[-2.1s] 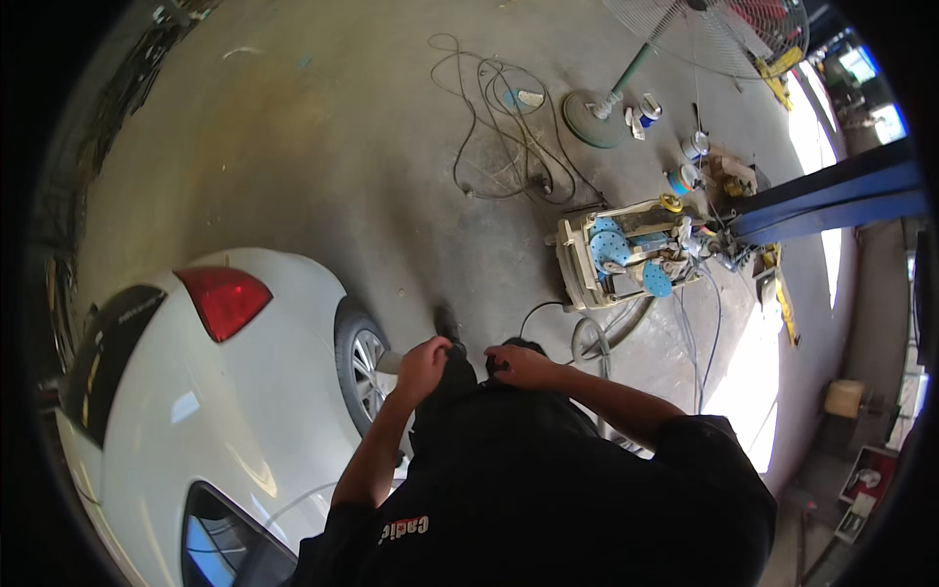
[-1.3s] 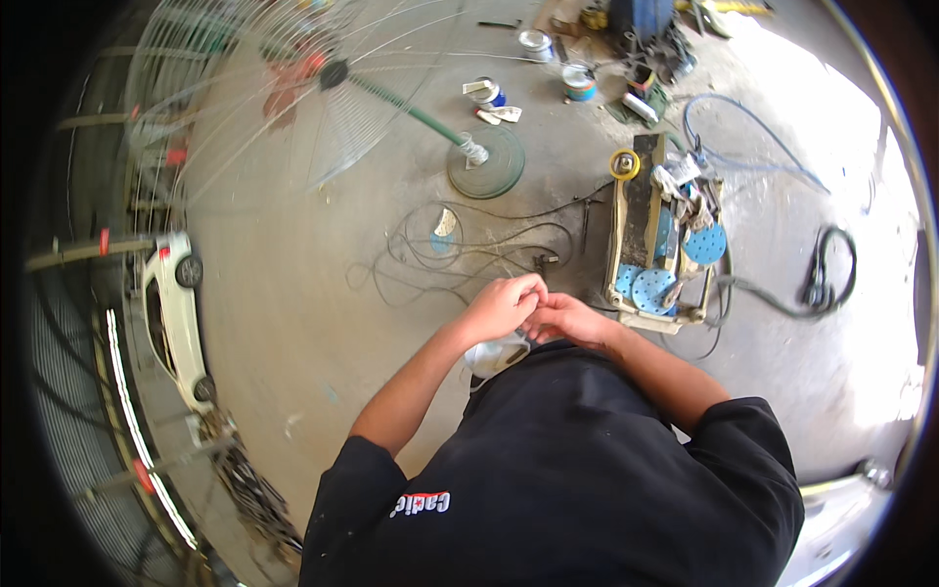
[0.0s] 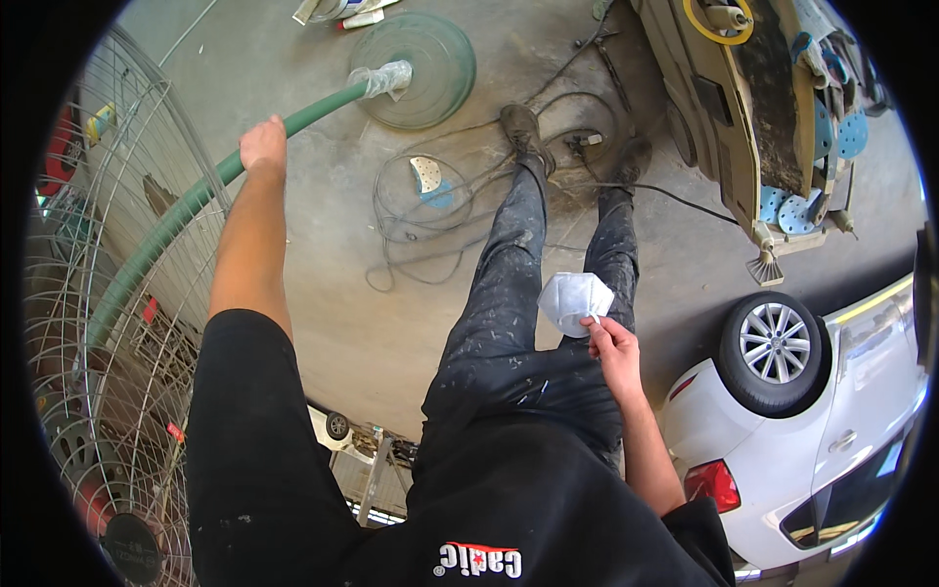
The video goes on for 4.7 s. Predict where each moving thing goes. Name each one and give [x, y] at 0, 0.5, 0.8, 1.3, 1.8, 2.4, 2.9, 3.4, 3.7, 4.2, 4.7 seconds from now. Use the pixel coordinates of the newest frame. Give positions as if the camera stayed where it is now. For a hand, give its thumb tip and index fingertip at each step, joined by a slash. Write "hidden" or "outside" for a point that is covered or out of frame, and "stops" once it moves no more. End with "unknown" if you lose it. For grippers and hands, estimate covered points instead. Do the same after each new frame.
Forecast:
green pedestal fan: [198, 198] [189, 202] [191, 186] [186, 189] [207, 189] [187, 228] [232, 187] stops
white face mask: [575, 302] [583, 294] [609, 296] [597, 292] [613, 294] [613, 303] [629, 318] [715, 358] [789, 439] [839, 458] hidden
left hand: [271, 132]/[271, 133] [270, 129]/[272, 128] [263, 124]/[265, 122] [268, 119]/[267, 120] [285, 112]/[274, 132] [290, 123]/[287, 129] [478, 179]/[473, 160] [691, 324]/[679, 289] [789, 405]/[781, 396] [847, 442]/[841, 419] unknown
right hand: [593, 324]/[582, 322] [582, 319]/[571, 320] [598, 324]/[587, 325] [591, 319]/[580, 319] [604, 322]/[592, 323] [607, 333]/[596, 331] [615, 345]/[603, 341] [709, 420]/[702, 408] [797, 475]/[798, 469] [835, 484]/[838, 479] unknown

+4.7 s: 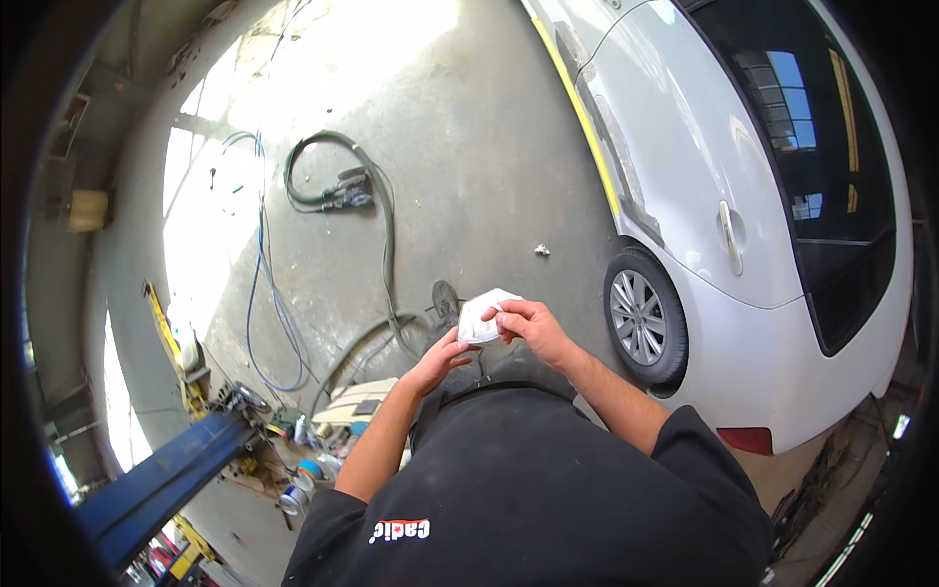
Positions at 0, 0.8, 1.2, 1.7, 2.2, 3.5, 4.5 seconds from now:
white face mask: [486, 317] [480, 14] [486, 3] [526, 1] outside outside outside
left hand: [466, 340]/[476, 327] [464, 13]/[459, 24] [473, 2]/outside outside outside outside outside
right hand: [500, 315]/[486, 319] [536, 8]/[523, 12] [530, 10]/[522, 11] [527, 32]/[519, 28] [600, 7]/[581, 3] outside outside

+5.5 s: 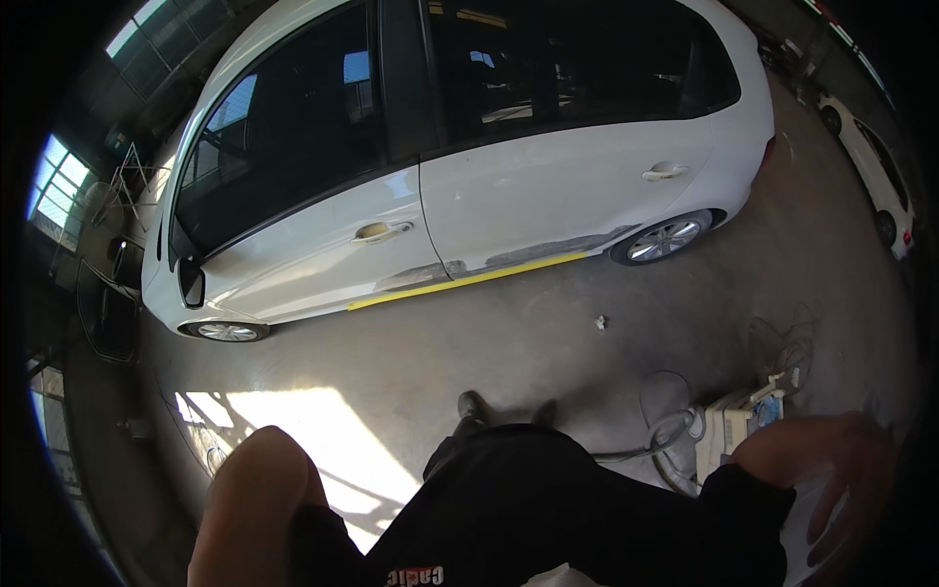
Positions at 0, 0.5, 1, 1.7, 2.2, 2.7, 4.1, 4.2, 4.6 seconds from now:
white face mask: [560, 578] [576, 582] [549, 568] [619, 554] [639, 556] [633, 566] hidden hidden hidden

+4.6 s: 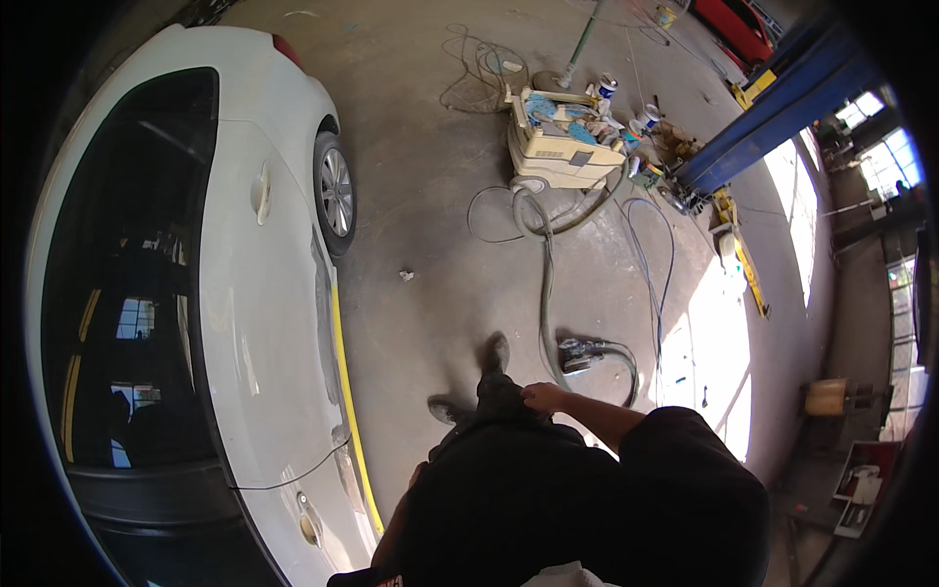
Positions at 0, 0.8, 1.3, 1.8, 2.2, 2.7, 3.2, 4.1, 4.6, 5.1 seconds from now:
knit work glove with blue cuff: hidden hidden [603, 107] [603, 107] [601, 109] [588, 88] [505, 58] [430, 45] [450, 69] [435, 66]
knit work glove with blue cuff: hidden hidden [599, 118] [599, 118] [599, 118] [592, 107] [534, 76] [452, 60] [467, 87] [480, 111]
left hand: [434, 460]/[440, 459] [431, 326]/[428, 328] [434, 221]/[430, 224] [466, 139]/[465, 142] [485, 136]/[480, 142] [506, 125]/[499, 127] [496, 60]/[487, 57] [413, 41]/[411, 35] [436, 104]/[435, 109] [430, 71]/[428, 78]
right hand: [525, 402]/[522, 397] [575, 336]/[570, 339] [582, 207]/[578, 209] [600, 130]/[600, 133] [597, 115]/[605, 121] [596, 92]/[592, 96] [518, 58]/[507, 65] [409, 42]/[410, 51] [442, 62]/[446, 69] [455, 78]/[459, 87]

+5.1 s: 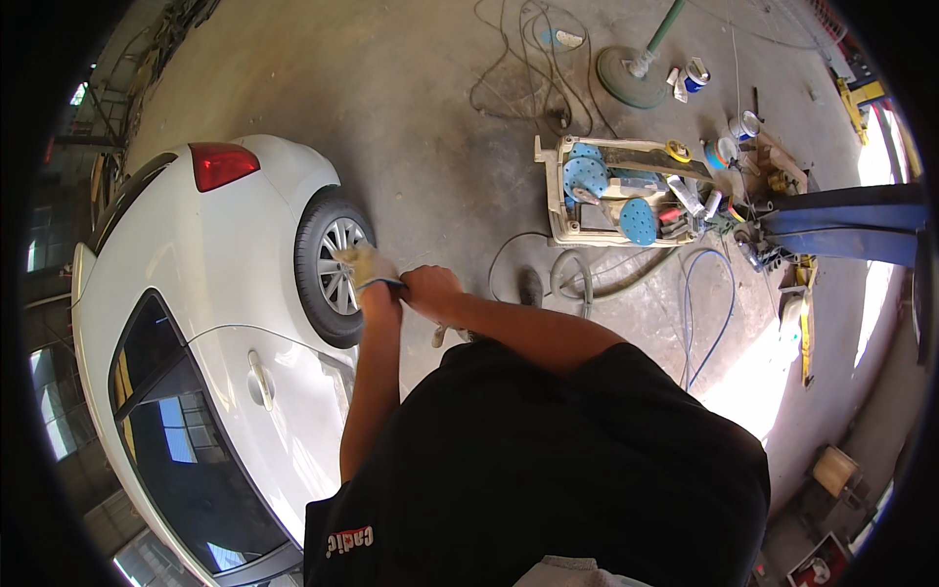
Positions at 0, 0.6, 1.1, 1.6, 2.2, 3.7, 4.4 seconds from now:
knit work glove with blue cuff: [367, 267] [336, 263] hidden hidden hidden hidden hidden
knit work glove with blue cuff: [445, 333] [448, 370] [469, 280] [464, 286] [367, 469] [327, 540] [326, 552]
left hand: [370, 251]/[375, 249] [336, 219]/[332, 205] [452, 280]/[457, 273] [345, 353]/[395, 318] [349, 515]/[356, 476] [321, 559]/[316, 547] [323, 558]/[331, 555]
right hand: [398, 298]/[410, 300] [380, 347]/[398, 341] [454, 238]/[445, 237] [471, 258]/[453, 246] [355, 450]/[341, 438] [323, 532]/[319, 533] [329, 551]/[329, 551]

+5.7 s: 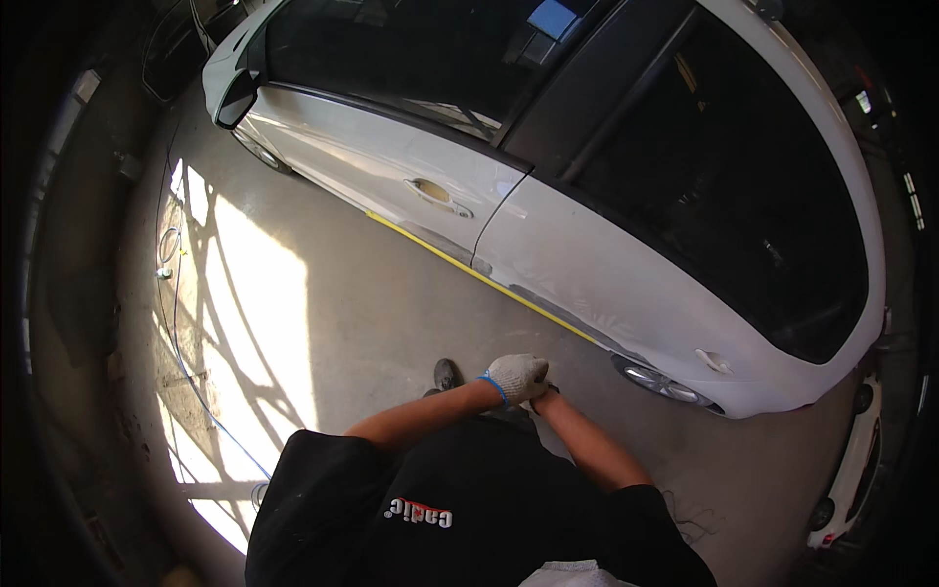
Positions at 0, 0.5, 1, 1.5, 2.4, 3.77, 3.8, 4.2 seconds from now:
knit work glove with blue cuff: [531, 402] [554, 395] [614, 371] [626, 299] hidden hidden hidden hidden
blue sanding disc: hidden outside outside outside hidden [426, 432] [423, 428] [379, 311]
white car front door: [381, 139] [381, 139] [381, 139] [381, 139] [389, 124] [176, 260] [176, 261] [183, 220]
left hand: [547, 386]/[539, 376] [596, 393]/[586, 384] [646, 383]/[642, 369] [638, 318]/[624, 308] [442, 214]/[448, 194] [254, 393]/[242, 370] [256, 387]/[246, 364] [259, 317]/[259, 303]
right hand: [509, 383]/[506, 386] [539, 389]/[535, 392] [558, 374]/[554, 377] [606, 284]/[605, 283] unknown

